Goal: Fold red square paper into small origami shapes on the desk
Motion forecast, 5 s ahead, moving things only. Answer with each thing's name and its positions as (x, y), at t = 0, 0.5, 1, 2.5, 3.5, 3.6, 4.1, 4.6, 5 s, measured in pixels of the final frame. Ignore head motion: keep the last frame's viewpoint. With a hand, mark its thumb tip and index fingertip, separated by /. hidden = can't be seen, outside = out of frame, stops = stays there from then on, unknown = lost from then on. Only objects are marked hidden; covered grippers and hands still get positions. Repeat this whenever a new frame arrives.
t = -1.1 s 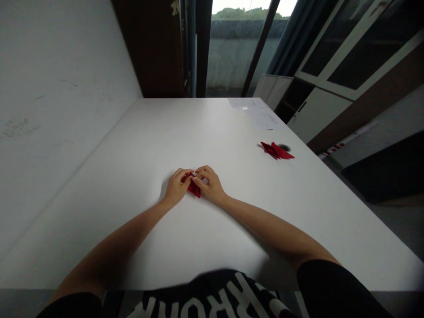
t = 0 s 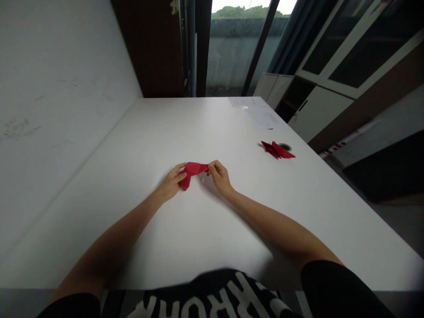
red origami paper: (192, 171) (194, 169) (199, 160) (197, 170) (195, 170) (194, 171) (190, 172) (190, 177) (190, 181)
left hand: (187, 174)/(188, 165) (184, 171)/(186, 165) (183, 172)/(184, 169) (181, 172)/(185, 172) (182, 175)/(183, 165) (182, 176)/(184, 167) (174, 163)/(174, 164) (175, 164)/(172, 167) (176, 164)/(178, 165)
right hand: (210, 164)/(208, 170) (213, 161)/(212, 166) (216, 158)/(215, 164) (206, 173)/(203, 167) (204, 179)/(200, 181) (205, 179)/(201, 181) (206, 175)/(202, 168) (208, 171)/(205, 162) (200, 176)/(204, 176)

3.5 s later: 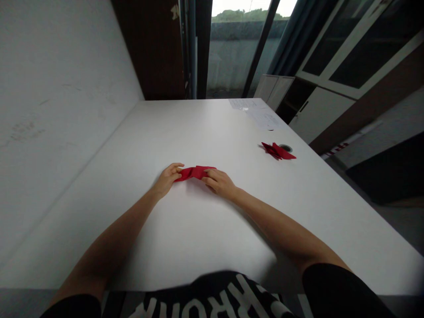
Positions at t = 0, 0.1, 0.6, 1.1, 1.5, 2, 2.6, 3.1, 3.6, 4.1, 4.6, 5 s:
red origami paper: (196, 172) (195, 173) (190, 174) (190, 179) (191, 183) (194, 177) (194, 166) (194, 160) (193, 161) (167, 165) (146, 162) (129, 166)
left hand: (183, 176)/(184, 167) (183, 178)/(185, 169) (175, 165)/(175, 166) (176, 166)/(173, 169) (177, 166)/(179, 167) (183, 172)/(185, 166) (181, 168)/(185, 161) (173, 163)/(172, 165) (170, 163)/(171, 168) (142, 160)/(140, 151) (159, 168)/(155, 157) (141, 169)/(137, 158)
right hand: (205, 181)/(201, 183) (205, 181)/(201, 183) (207, 177)/(203, 170) (209, 173)/(206, 164) (201, 178)/(205, 178) (206, 175)/(213, 170) (210, 167)/(214, 159) (213, 163)/(217, 153) (215, 163)/(215, 155) (213, 162)/(214, 160) (251, 149)/(251, 148) (280, 153)/(281, 155)

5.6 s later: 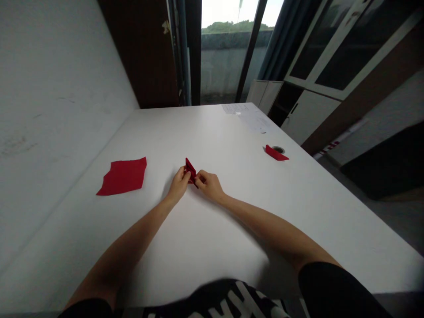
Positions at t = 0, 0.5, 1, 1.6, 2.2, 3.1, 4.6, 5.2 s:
red origami paper: (191, 172) (195, 181) (192, 178) (197, 176) (195, 177) (194, 181) (191, 166) (198, 167)
left hand: (192, 171)/(193, 170) (195, 180)/(194, 176) (192, 179)/(193, 178) (188, 178)/(193, 173) (191, 175)/(194, 175) (189, 176)/(192, 174) (176, 168)/(178, 166) (182, 171)/(178, 170)
right hand: (196, 179)/(196, 183) (199, 178)/(198, 177) (203, 172)/(202, 175) (210, 166)/(208, 169) (202, 173)/(203, 178) (198, 181)/(196, 180) (212, 167)/(212, 171) (202, 174)/(204, 166)

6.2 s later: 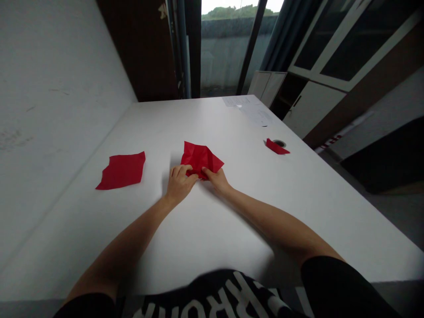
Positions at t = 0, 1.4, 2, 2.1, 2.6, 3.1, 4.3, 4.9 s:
red origami paper: (200, 160) (199, 162) (201, 161) (198, 166) (191, 165) (167, 174) (118, 169) (109, 170)
red origami paper: (276, 148) (276, 148) (276, 148) (276, 148) (276, 148) (276, 148) (277, 147) (228, 147)
left hand: (196, 179)/(198, 178) (176, 166)/(180, 172) (184, 167)/(185, 158) (185, 168)/(186, 158) (176, 162)/(175, 154) (156, 167)/(154, 155) (139, 168)/(134, 159) (172, 166)/(174, 161)
right hand: (202, 167)/(202, 167) (211, 157)/(211, 159) (217, 152)/(213, 158) (213, 155)/(210, 162) (204, 162)/(203, 161) (187, 152)/(186, 156) (264, 147)/(263, 145) (233, 152)/(230, 152)

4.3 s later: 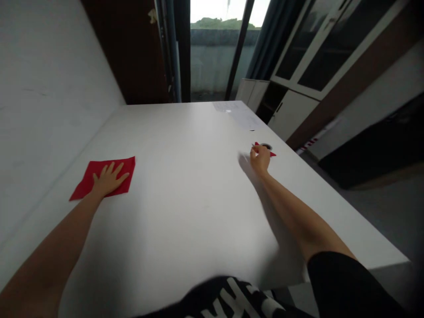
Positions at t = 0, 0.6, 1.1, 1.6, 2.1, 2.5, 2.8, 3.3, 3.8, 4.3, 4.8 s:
red origami paper: (104, 176) (93, 178) stops
red origami paper: (264, 151) (219, 152) (174, 171) (184, 176) (185, 178) (185, 179) (187, 180) (185, 174) (183, 172) (182, 174) (178, 175)
left hand: (127, 174)/(122, 164) (163, 171)/(165, 166) (175, 169)/(177, 169) (182, 175)/(183, 172) (184, 179)/(185, 172) (179, 174)/(183, 174) (173, 169)/(184, 175) (183, 175)/(184, 172) (179, 173)/(180, 168) (178, 173)/(176, 169) (174, 171)/(174, 169)
right hand: (252, 151)/(251, 149) (223, 156)/(221, 156) (182, 182)/(180, 180) (186, 176)/(182, 172) (186, 175)/(184, 174) (188, 170)/(191, 174) (188, 172)/(190, 175) (194, 165)/(196, 169) (195, 164)/(196, 168) (194, 164)/(196, 170) (185, 175)/(182, 175)

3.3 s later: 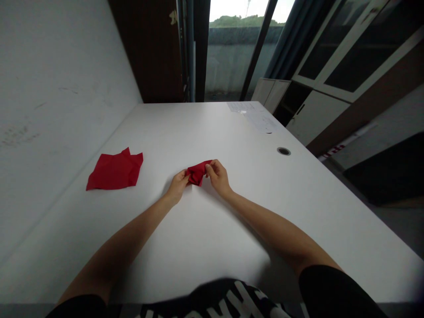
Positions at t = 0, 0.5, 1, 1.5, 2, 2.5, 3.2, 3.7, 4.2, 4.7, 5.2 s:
red origami paper: (197, 173) (196, 171) (195, 173) (191, 174) (190, 167) (188, 163) (190, 165) (192, 169) (198, 174) (195, 189) (192, 183)
left hand: (195, 174)/(196, 171) (191, 172)/(192, 167) (191, 172)/(189, 168) (187, 169)/(187, 167) (186, 168)/(188, 169) (179, 166)/(181, 167) (175, 165)/(178, 167) (180, 166)/(182, 169) (201, 183)/(191, 161) (189, 180)/(195, 175) (188, 169)/(190, 178)
right hand: (207, 164)/(208, 169) (208, 164)/(208, 168) (207, 164)/(208, 170) (197, 175)/(195, 174) (200, 175)/(199, 178) (210, 164)/(207, 169) (211, 162)/(212, 167) (191, 183)/(191, 184) unknown

